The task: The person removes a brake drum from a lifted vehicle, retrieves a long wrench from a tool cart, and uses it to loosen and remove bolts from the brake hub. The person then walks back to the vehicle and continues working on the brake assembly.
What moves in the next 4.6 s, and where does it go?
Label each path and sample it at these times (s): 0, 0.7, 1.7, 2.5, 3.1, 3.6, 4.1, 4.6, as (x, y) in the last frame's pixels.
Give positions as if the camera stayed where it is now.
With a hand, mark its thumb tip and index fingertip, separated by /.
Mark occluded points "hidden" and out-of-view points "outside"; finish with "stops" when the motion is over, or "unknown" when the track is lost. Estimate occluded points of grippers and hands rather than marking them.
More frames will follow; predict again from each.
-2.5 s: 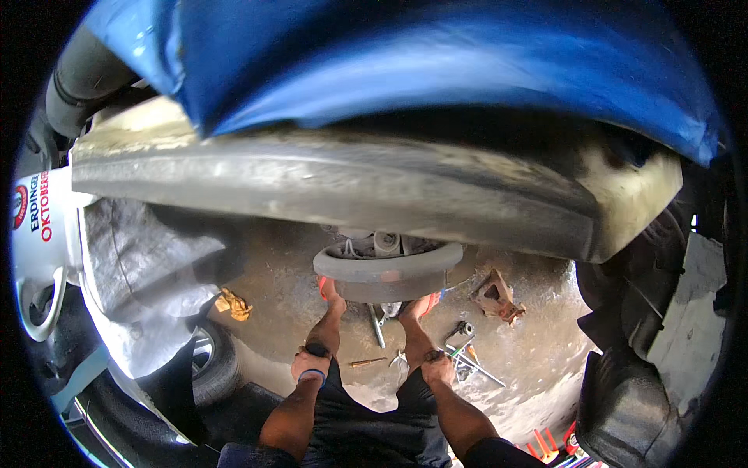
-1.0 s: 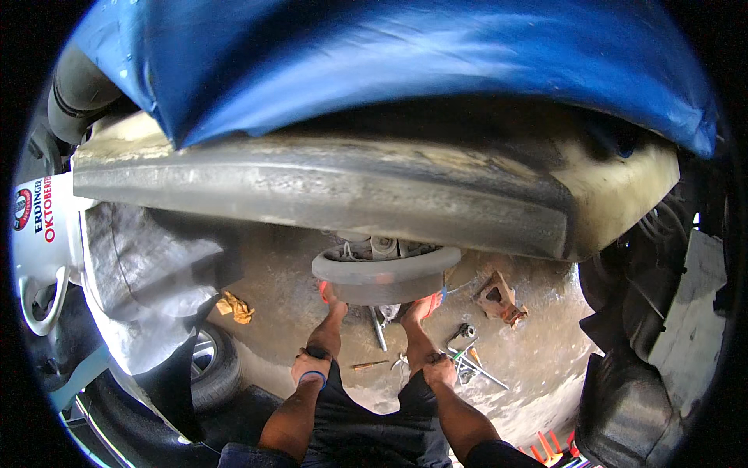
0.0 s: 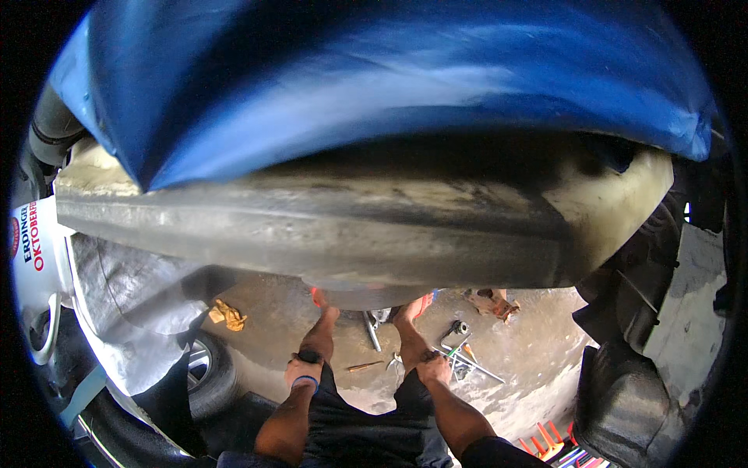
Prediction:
black socket: (307, 356) (302, 343) (300, 329) (354, 365) (335, 299) (438, 337) (566, 352) (615, 352)
left hand: (321, 359)/(297, 359) (314, 347)/(288, 342) (303, 334)/(303, 323) (353, 371)/(356, 362) (330, 310)/(331, 303) (431, 350)/(432, 336) (489, 359)/(487, 346) (611, 359)/(611, 352)
right hand: (424, 363)/(433, 358) (411, 363)/(423, 357) outside outside (304, 438)/(302, 433) (399, 437)/(397, 431) (541, 433)/(539, 429) (515, 430)/(511, 430)

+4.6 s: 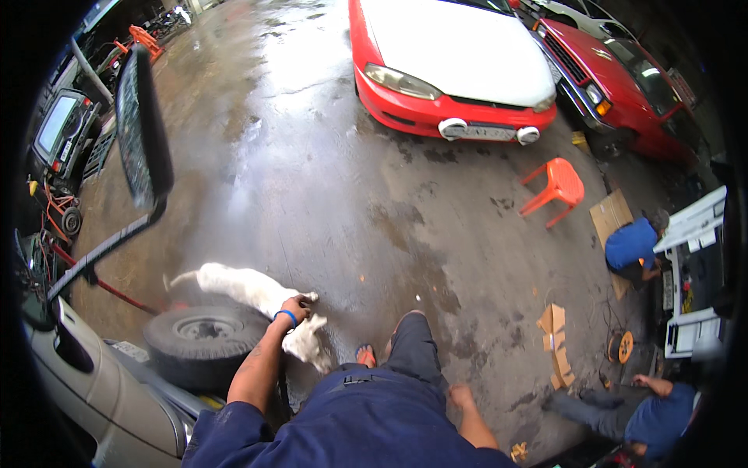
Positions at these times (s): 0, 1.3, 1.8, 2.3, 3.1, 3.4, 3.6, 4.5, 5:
black socket: (305, 302) (255, 126) hidden hidden hidden hidden hidden hidden hidden
left hand: (310, 313)/(309, 305) (258, 124)/(258, 127) (255, 96)/(255, 102) (218, 72)/(217, 75) (193, 52)/(192, 54) (201, 46)/(202, 47) (205, 46)/(205, 48) (200, 32)/(201, 34) (191, 29)/(191, 30)
right hand: (447, 392)/(449, 392) (375, 107)/(376, 110) (306, 36)/(306, 36) (282, 34)/(285, 36) (251, 30)/(253, 32) (247, 23)/(249, 24) (237, 12)/(238, 13) (229, 9)/(230, 10) (226, 14)/(227, 14)

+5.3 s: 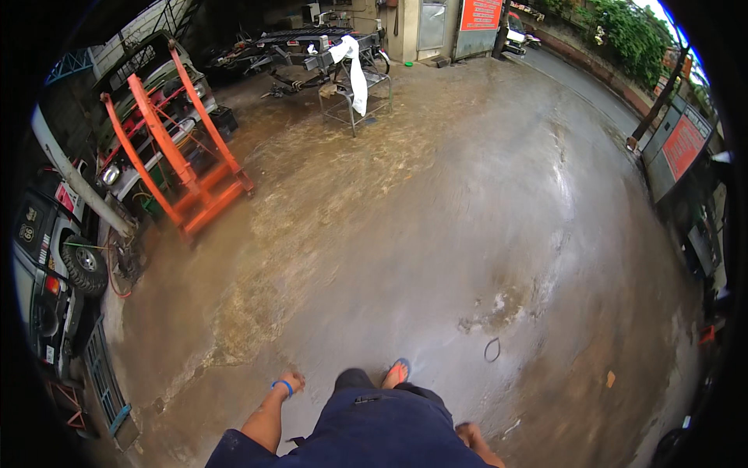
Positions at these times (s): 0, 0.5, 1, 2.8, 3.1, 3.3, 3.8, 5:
left hand: (302, 381)/(302, 382) (337, 297)/(336, 300) (375, 170)/(374, 172) (388, 60)/(387, 62) (391, 65)/(391, 67) (387, 64)/(387, 67) (352, 42)/(351, 43) (295, 41)/(294, 42)
right hand: (457, 425)/(457, 426) (486, 264)/(485, 268) (484, 206)/(482, 209) (442, 74)/(442, 75) (427, 54)/(427, 55) (410, 40)/(408, 40) (390, 50)/(390, 51) (319, 38)/(319, 38)

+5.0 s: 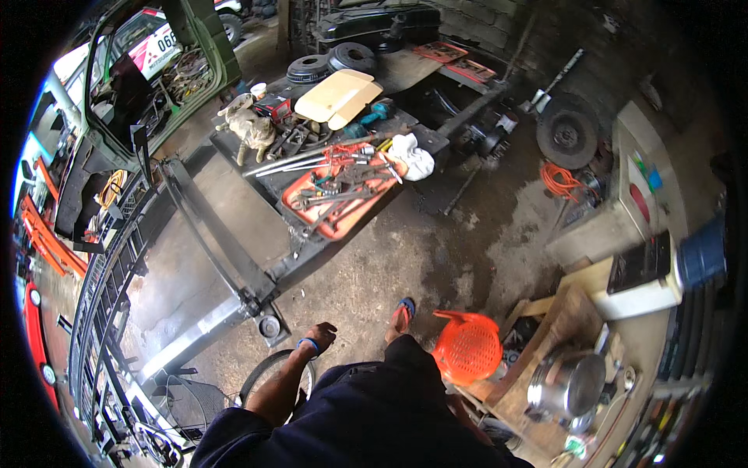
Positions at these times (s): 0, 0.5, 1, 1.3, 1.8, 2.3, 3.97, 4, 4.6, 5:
cardboard box with flap lid: (338, 97) (338, 97) (338, 97) (340, 97) (336, 69) (339, 72) (332, 105) stops
left hand: (334, 336)/(334, 331) (347, 270)/(346, 266) (332, 160)/(326, 161) (339, 141)/(332, 149) (298, 80)/(301, 80) (317, 96)/(320, 99) (390, 224)/(390, 230) (389, 226)/(389, 232) (378, 250)/(378, 254) (372, 252)/(372, 256)
right hand: (433, 403)/(430, 403) (424, 158)/(427, 159) (395, 163)/(387, 156) (394, 168)/(386, 161) (387, 170)/(373, 164) (370, 137)/(363, 126) (377, 98)/(376, 96) (375, 104)/(373, 102) (365, 154)/(360, 152) (369, 162)/(360, 158)

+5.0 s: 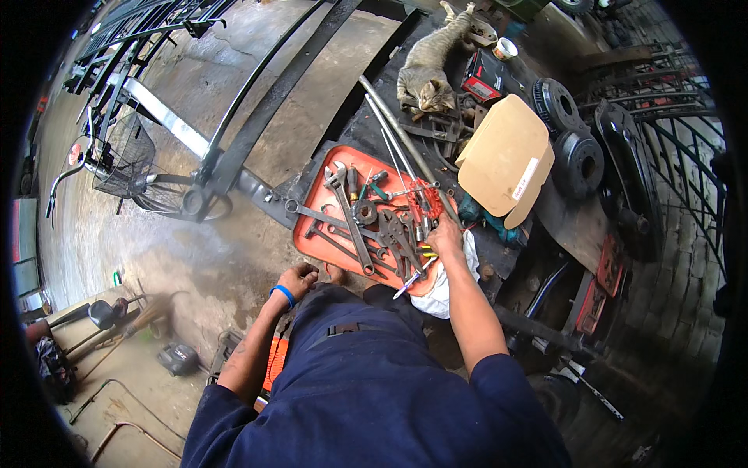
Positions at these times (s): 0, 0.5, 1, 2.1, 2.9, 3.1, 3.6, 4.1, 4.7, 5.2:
long chrome wrench (breaker bar): (397, 152) (412, 177) (433, 236) (237, 174) (273, 217) (285, 217) (385, 252) (392, 320) (300, 343) (257, 358)
chrome socket: (440, 241) (440, 243) (457, 319) (385, 337) (389, 255) (390, 263) stops
left hand: (314, 275)/(314, 273) (330, 256)/(333, 256) (409, 204)/(422, 224) (203, 135)/(214, 136) (282, 221)/(278, 233) (288, 234)/(285, 245) (391, 272)/(383, 281) (397, 326)/(377, 328) (290, 342)/(291, 352) (258, 352)/(268, 363)
right hand: (437, 233)/(442, 218) (436, 253)/(439, 248) (437, 325)/(446, 310) (363, 343)/(385, 322) (384, 260)/(393, 247) (405, 288)/(415, 279) (421, 366)/(408, 364) (456, 348)/(442, 348) (430, 338)/(428, 338) (389, 320)/(396, 313)

